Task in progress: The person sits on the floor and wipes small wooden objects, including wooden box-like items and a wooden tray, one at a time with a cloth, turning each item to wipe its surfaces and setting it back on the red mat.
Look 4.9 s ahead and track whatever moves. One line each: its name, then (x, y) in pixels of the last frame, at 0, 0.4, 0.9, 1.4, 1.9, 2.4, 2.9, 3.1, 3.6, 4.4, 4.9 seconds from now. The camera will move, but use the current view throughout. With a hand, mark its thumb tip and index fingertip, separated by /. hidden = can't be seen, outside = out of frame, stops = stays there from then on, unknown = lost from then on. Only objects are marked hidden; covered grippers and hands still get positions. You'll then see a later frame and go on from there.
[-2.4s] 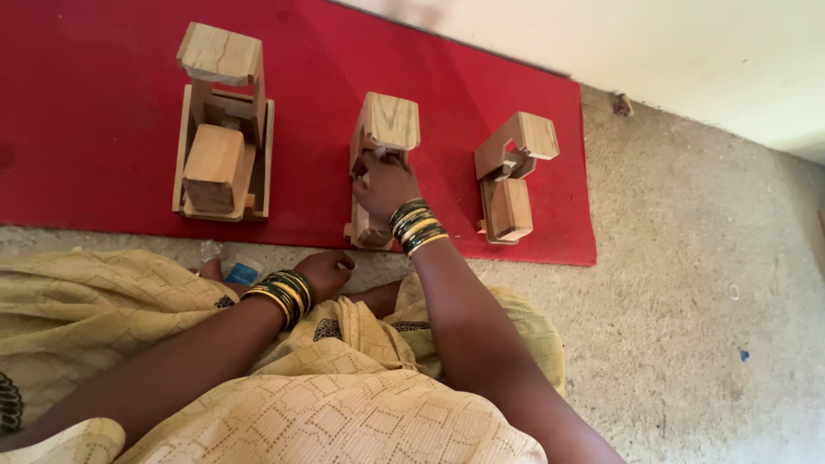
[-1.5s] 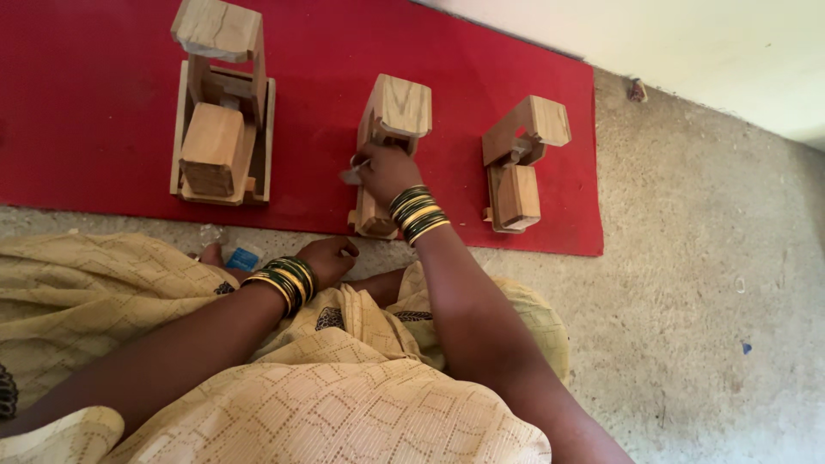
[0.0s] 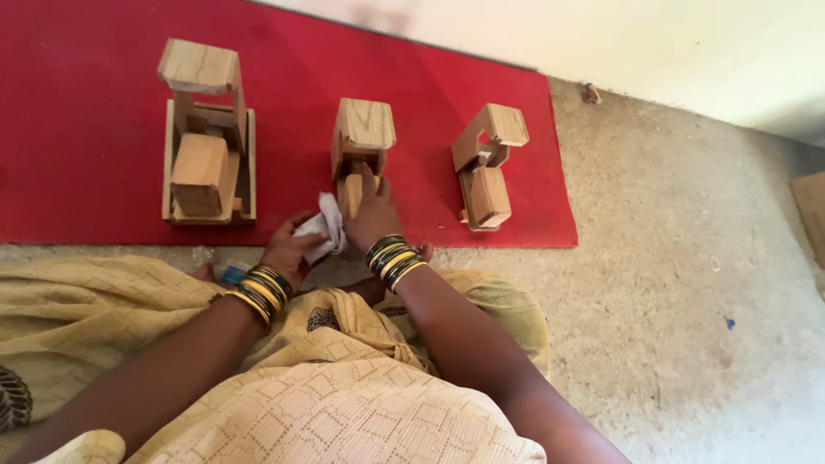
medium wooden toy tractor: (361, 165) (362, 179) (334, 189) (429, 147) (441, 159) (445, 158) stops
large wooden toy tractor: (205, 130) (205, 130) (205, 130) (205, 130) (205, 130) (205, 130) (205, 130) (205, 130) (213, 132) (311, 146) (340, 167)
small white cloth: (324, 229) (292, 163) (277, 136) (314, 256) (307, 263) (306, 262) (339, 240) (353, 230) (349, 247) (345, 210) (342, 185)
left hand: (321, 227)/(319, 211) (296, 184)/(296, 149) (257, 128)/(269, 93) (282, 227)/(293, 214) (293, 233)/(299, 226) (295, 231)/(302, 224) (312, 213)/(331, 218) (307, 210)/(311, 190) (241, 184)/(155, 132) (316, 199)/(279, 160) (346, 241)/(319, 185)
right hand: (341, 216)/(366, 163) (372, 230)/(379, 180) (376, 235)/(357, 197) (421, 185)/(434, 148) (430, 191)/(447, 160) (432, 190)/(448, 158) (326, 250)/(306, 208) (359, 208)/(342, 203) (351, 252)/(348, 247) (339, 262)/(351, 263) (357, 184)/(355, 168)

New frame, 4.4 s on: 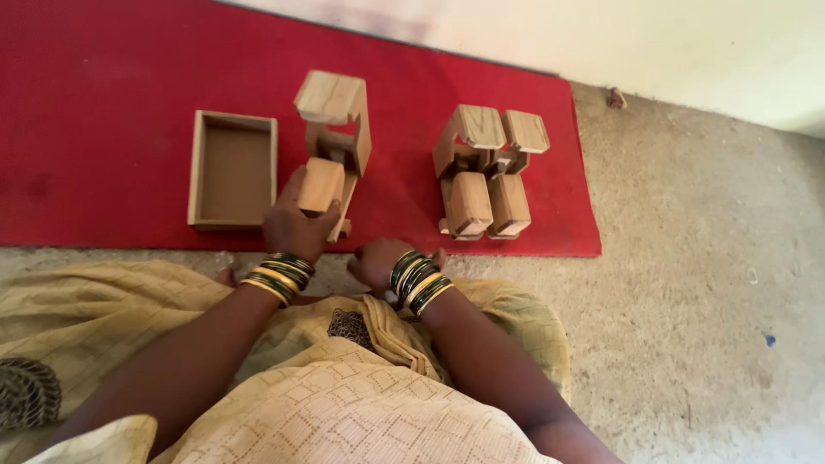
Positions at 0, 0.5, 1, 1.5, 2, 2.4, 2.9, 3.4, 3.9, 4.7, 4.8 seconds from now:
large wooden toy tractor: (330, 153) (359, 174) (362, 175) (361, 175) (363, 171) (365, 168) (365, 168) (364, 171) (363, 172) (352, 167) (353, 167)
small white cloth: (363, 217) (361, 192) (383, 205) (387, 202) (381, 250) (363, 252) (339, 254) (326, 183) (347, 274) (299, 207) (325, 205)
left hand: (335, 205)/(300, 167) (364, 247)/(339, 191) (366, 247)/(341, 190) (362, 247)/(342, 190) (356, 244)/(337, 189) (341, 229)/(321, 206) (343, 218)/(353, 235) (340, 212)/(337, 175) (354, 263)/(352, 257) (289, 196)/(292, 197) (313, 204)/(321, 200)
right hand: (357, 268)/(368, 269) (376, 190)/(374, 175) (384, 208)/(383, 197) (383, 204)/(380, 191) (380, 251)/(382, 241) (366, 257)/(359, 250) (345, 248)/(345, 231) (375, 230)/(382, 202) (370, 229)/(377, 201) (354, 222)/(353, 196) (343, 227)/(341, 198)

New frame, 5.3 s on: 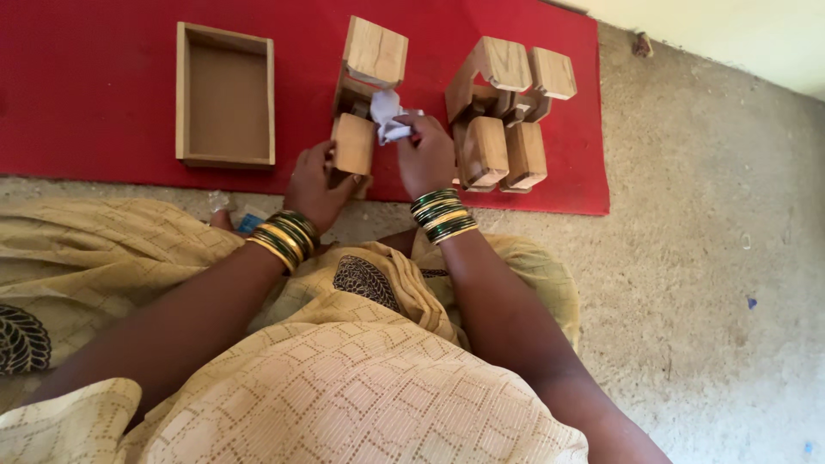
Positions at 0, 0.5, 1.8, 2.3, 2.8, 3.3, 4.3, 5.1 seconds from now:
small white cloth: (391, 117) (375, 105) (382, 116) (383, 114) (380, 117) (368, 114) (371, 119) (388, 122)
left hand: (357, 177)/(331, 141) (361, 185)/(332, 148) (367, 185)/(333, 149) (366, 184)/(333, 146) (373, 184)/(336, 148) stops
right hand: (401, 132)/(398, 117) (352, 122)/(352, 105) (358, 124)/(369, 140) (360, 139)/(365, 129) (348, 131)/(347, 108) (358, 122)/(362, 113) (376, 122)/(372, 107) (352, 127)/(349, 116)

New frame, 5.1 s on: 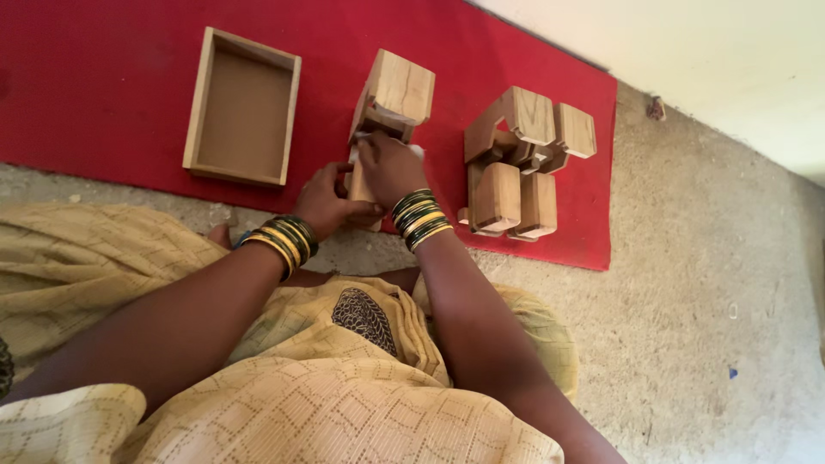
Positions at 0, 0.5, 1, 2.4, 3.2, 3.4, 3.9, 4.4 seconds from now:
large wooden toy tractor: (384, 135) (390, 139) (389, 138) (386, 140) (389, 139) (393, 139) (399, 146) (411, 159)
small white cloth: (400, 147) (420, 150) (417, 148) (428, 71) (434, 89) (431, 108) (452, 90) (432, 87)
left hand: (379, 211)/(348, 166) (387, 208)/(356, 166) (388, 207)/(356, 165) (387, 211)/(354, 165) (392, 210)/(359, 168) (394, 212)/(360, 159) (404, 234)/(368, 162) (413, 242)/(384, 166)
right hand: (363, 147)/(361, 135) (440, 128)/(435, 126) (403, 154)/(412, 140) (430, 97)/(438, 67) (434, 109)/(440, 106) (437, 108)/(440, 108) (463, 97)/(447, 89) (392, 132)/(403, 121)

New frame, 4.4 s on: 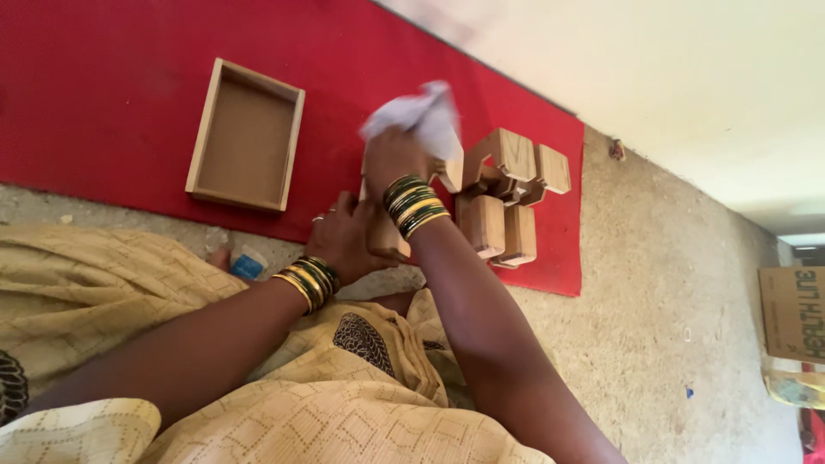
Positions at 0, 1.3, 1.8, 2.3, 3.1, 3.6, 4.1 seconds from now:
large wooden toy tractor: (398, 187) (389, 180) (372, 165) (367, 246) (366, 260) (360, 259) (364, 236)
small white cloth: (418, 120) (421, 203) (396, 230) (448, 193) (406, 216) (404, 210) (413, 197)
left hand: (398, 267)/(372, 193) (366, 202)/(371, 205) (360, 193)/(359, 188) (354, 212)/(360, 221) (349, 218)/(359, 224) (350, 217)/(360, 224) (345, 214)/(359, 210)
right hand: (378, 160)/(388, 150) (416, 179)/(412, 172) (412, 204)/(413, 194) (482, 200)/(482, 186) (421, 253)/(414, 252) (398, 231)/(394, 222) (442, 218)/(431, 201)

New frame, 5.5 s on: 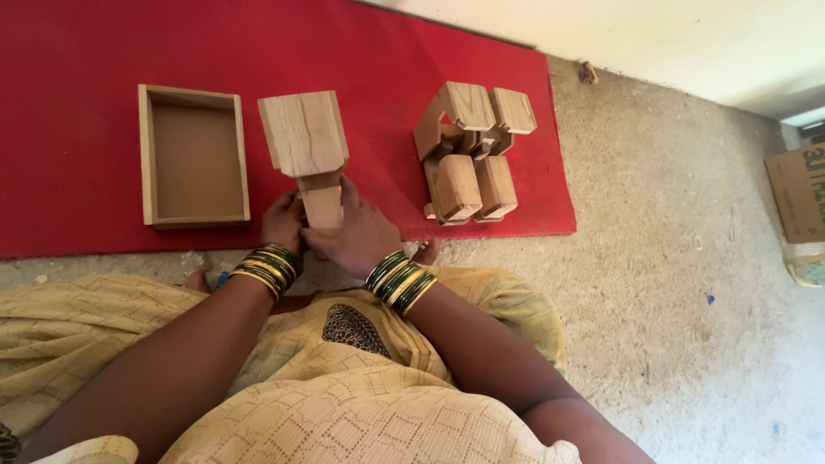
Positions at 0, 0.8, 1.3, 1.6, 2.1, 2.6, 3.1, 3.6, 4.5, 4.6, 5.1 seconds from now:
large wooden toy tractor: (313, 168) (396, 145) (405, 151) stops
rectangular wooden tray: (193, 156) (193, 156) (193, 156) (193, 156) (256, 171) (333, 208) (327, 194) (353, 213) (312, 166) (311, 155) (334, 184)
small white cloth: hidden hidden hidden (413, 231) (371, 211) (332, 163) (349, 139) (350, 148) (283, 214) (286, 205) (362, 144)
left hand: (304, 184)/(313, 177) (316, 183)/(340, 190) (270, 177)/(252, 149) (197, 181)/(128, 135) (249, 203)/(209, 176) (295, 214)/(285, 182) (293, 206)/(278, 179) (317, 222)/(308, 184) (253, 169)/(261, 140) (254, 166)/(247, 133) (300, 193)/(283, 157)
right hand: (305, 234)/(350, 172) (384, 183)/(418, 167) (386, 180)/(421, 166) (411, 163)/(425, 151) (397, 199)/(382, 185) (305, 214)/(306, 159) (345, 187)/(329, 158) (340, 193)/(336, 165) (284, 270)/(276, 248) (286, 263)/(277, 242) (367, 186)/(355, 160)

